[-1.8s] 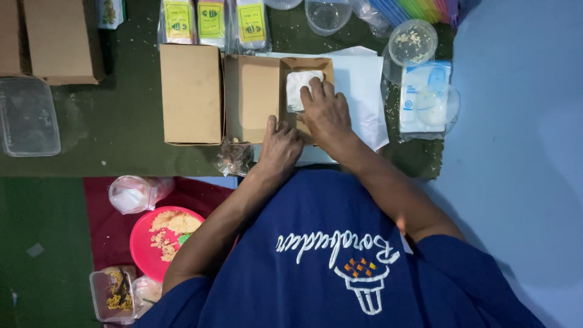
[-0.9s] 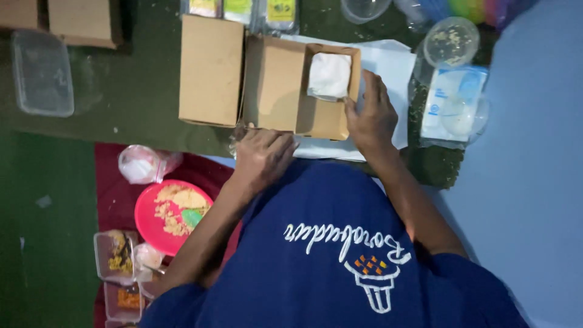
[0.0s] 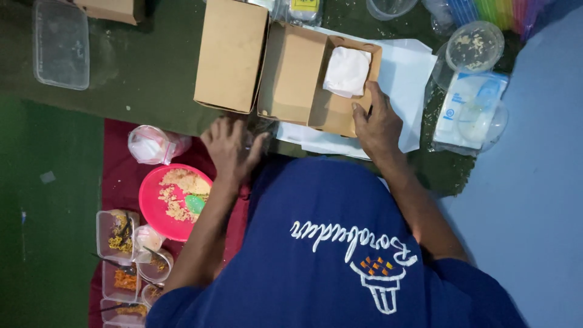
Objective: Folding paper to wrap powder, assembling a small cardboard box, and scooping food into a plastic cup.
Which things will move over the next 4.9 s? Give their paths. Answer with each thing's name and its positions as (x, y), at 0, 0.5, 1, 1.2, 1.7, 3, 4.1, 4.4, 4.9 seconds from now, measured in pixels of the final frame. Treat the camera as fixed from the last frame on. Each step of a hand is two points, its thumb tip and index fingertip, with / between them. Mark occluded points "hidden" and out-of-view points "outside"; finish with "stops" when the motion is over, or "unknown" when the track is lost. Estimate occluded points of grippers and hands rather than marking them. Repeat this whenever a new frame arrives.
small zip bag of brown food: hidden hidden (267, 129) (269, 132) (342, 116) (333, 101) stops
left hand: (264, 137)/(244, 123) (263, 130)/(258, 130) (270, 137)/(271, 134) (275, 145)/(279, 141) (334, 112)/(339, 108) (246, 121)/(236, 117) (259, 128)/(251, 125) stops
right hand: (356, 105)/(368, 81) (354, 109)/(363, 89) (354, 108)/(361, 91) (353, 109)/(362, 90) (365, 117)/(361, 92) (344, 113)/(341, 101) (329, 115)/(337, 107) stops

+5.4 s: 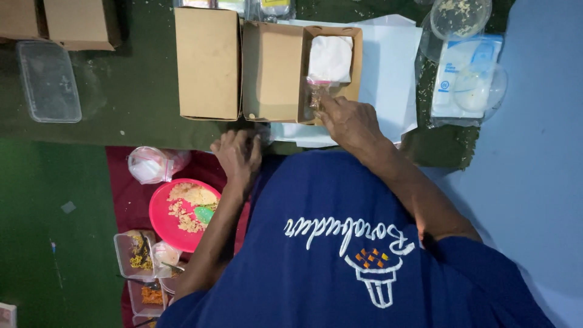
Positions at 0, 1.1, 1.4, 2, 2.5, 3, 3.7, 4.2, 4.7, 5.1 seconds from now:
brown cardboard box: (304, 74) (304, 74) (304, 74) (304, 74) (304, 74) (301, 74) (310, 75) (323, 72) (333, 70) (330, 77)
small zip bag of brown food: (259, 137) (328, 109) (353, 91) (338, 98) (335, 99) (338, 100) (338, 100) (338, 100) hidden hidden
left hand: (258, 138)/(251, 138) (315, 108)/(314, 111) (296, 122)/(295, 124) (283, 142)/(283, 145) (279, 128)/(282, 138) (288, 122)/(277, 119) (294, 123)/(294, 116) (305, 124)/(294, 102) (310, 128)/(308, 108) (311, 131)/(308, 112)
right hand: (320, 114)/(320, 99) (329, 102)/(326, 96) (359, 81)/(354, 92) (345, 100)/(345, 94) (338, 107)/(338, 106) (355, 97)/(375, 61) (343, 64)/(353, 39) (302, 17)/outside (347, 20)/(338, 14) (358, 31)/(354, 18)

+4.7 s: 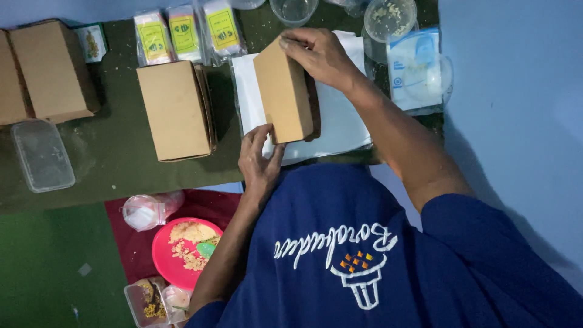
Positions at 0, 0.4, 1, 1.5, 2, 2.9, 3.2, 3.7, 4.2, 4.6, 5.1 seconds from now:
brown cardboard box: (286, 89) (287, 95) (286, 95) (288, 95) (288, 94) (189, 98) (153, 115) (156, 122) stops
white wrapping paper: (339, 109) (339, 109) (339, 109) (339, 109) (339, 109) (339, 109) (339, 109) (339, 109) (339, 109) (295, 101) (298, 99)
left hand: (279, 145)/(272, 128) (281, 148)/(274, 131) (271, 132)/(261, 118) (280, 122)/(264, 106) (271, 118)/(261, 102) (186, 136)/(159, 119) (142, 142)/(124, 127) (140, 147)/(131, 134) (127, 148)/(123, 141) (98, 186)/(60, 189) (256, 166)/(250, 155)
right hand: (283, 44)/(278, 41) (300, 51)/(296, 41) (305, 78)/(307, 61) (311, 124)/(315, 106) (310, 120)/(314, 99) (222, 143)/(224, 100) (180, 162)/(188, 118) (181, 163)/(197, 123) (227, 139)/(218, 116) (302, 159)/(294, 132) (285, 156)/(289, 143)

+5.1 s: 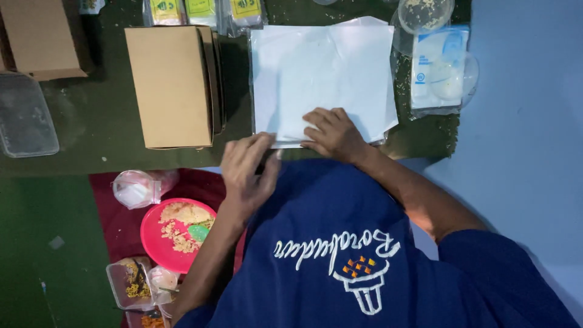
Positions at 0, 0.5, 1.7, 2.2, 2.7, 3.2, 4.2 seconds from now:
white wrapping paper: (323, 84) (319, 86) (307, 82) stops
clear plastic cup with rice bits: (425, 11) (425, 11) (425, 13) (391, 32) (384, 37) stops
clear plastic cup: (454, 77) (454, 77) (454, 77) (454, 77) (455, 73) (416, 81) (230, 189)
left hand: (279, 151)/(274, 139) (278, 144)/(275, 132) (279, 143)/(283, 126) (275, 136)/(284, 128) (275, 151)/(283, 125) (277, 153)/(289, 136) (197, 204)/(214, 170)
right hand: (299, 144)/(304, 130) (306, 128)/(314, 125) (414, 33)/(421, 33) (381, 62)/(390, 50) (432, 92)/(454, 75) (410, 106)/(415, 104) (227, 218)/(220, 212)

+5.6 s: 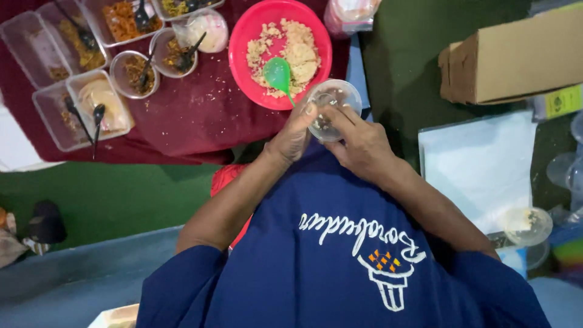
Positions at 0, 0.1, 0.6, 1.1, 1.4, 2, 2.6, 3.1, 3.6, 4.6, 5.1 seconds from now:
clear plastic cup: (332, 109) (327, 108) (288, 102) (295, 103) (311, 106) (277, 124) (247, 128) (251, 129) (251, 127) (253, 128) (228, 111)
left hand: (316, 101)/(333, 82) (307, 102)/(326, 81) (260, 97)/(275, 82) (223, 132)/(205, 124) (219, 136)/(194, 136) (274, 133)/(277, 139) (297, 137)/(290, 136) (294, 156)/(292, 151) (277, 159)/(270, 160) (220, 159)/(227, 153) (223, 169)/(226, 163)
right hand: (318, 135)/(319, 114) (313, 131)/(312, 112) (288, 134)/(287, 126) (297, 132)/(302, 125) (310, 133)/(313, 130) (283, 147)/(280, 143) (267, 133)/(253, 129) (261, 133)/(253, 128) (267, 132)/(252, 126) (270, 129)/(257, 128) (237, 125)/(235, 121)

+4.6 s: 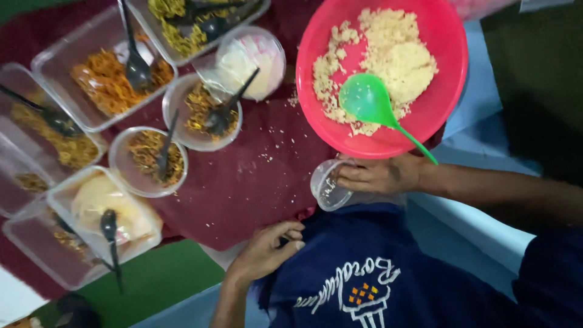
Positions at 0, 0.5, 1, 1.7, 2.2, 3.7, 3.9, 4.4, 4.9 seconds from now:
clear plastic cup: (332, 184) (307, 174) (311, 172) (305, 148) (299, 146) (289, 170) (288, 162) (295, 165) (279, 182)
left hand: (301, 243)/(304, 228) (297, 244)/(294, 232) (245, 252)/(236, 244) (225, 277)/(221, 272) (248, 260)/(242, 258) (305, 190)/(256, 156) (296, 181)/(257, 153) (287, 185)/(263, 156) (309, 209)/(253, 161)
right hand: (358, 178)/(337, 182) (319, 192)/(317, 187) (313, 190)/(315, 188) (311, 171)/(312, 163) (304, 165)/(299, 155) (302, 196)/(294, 183) (271, 196)/(275, 172) (273, 199)/(282, 178) (303, 199)/(289, 198)

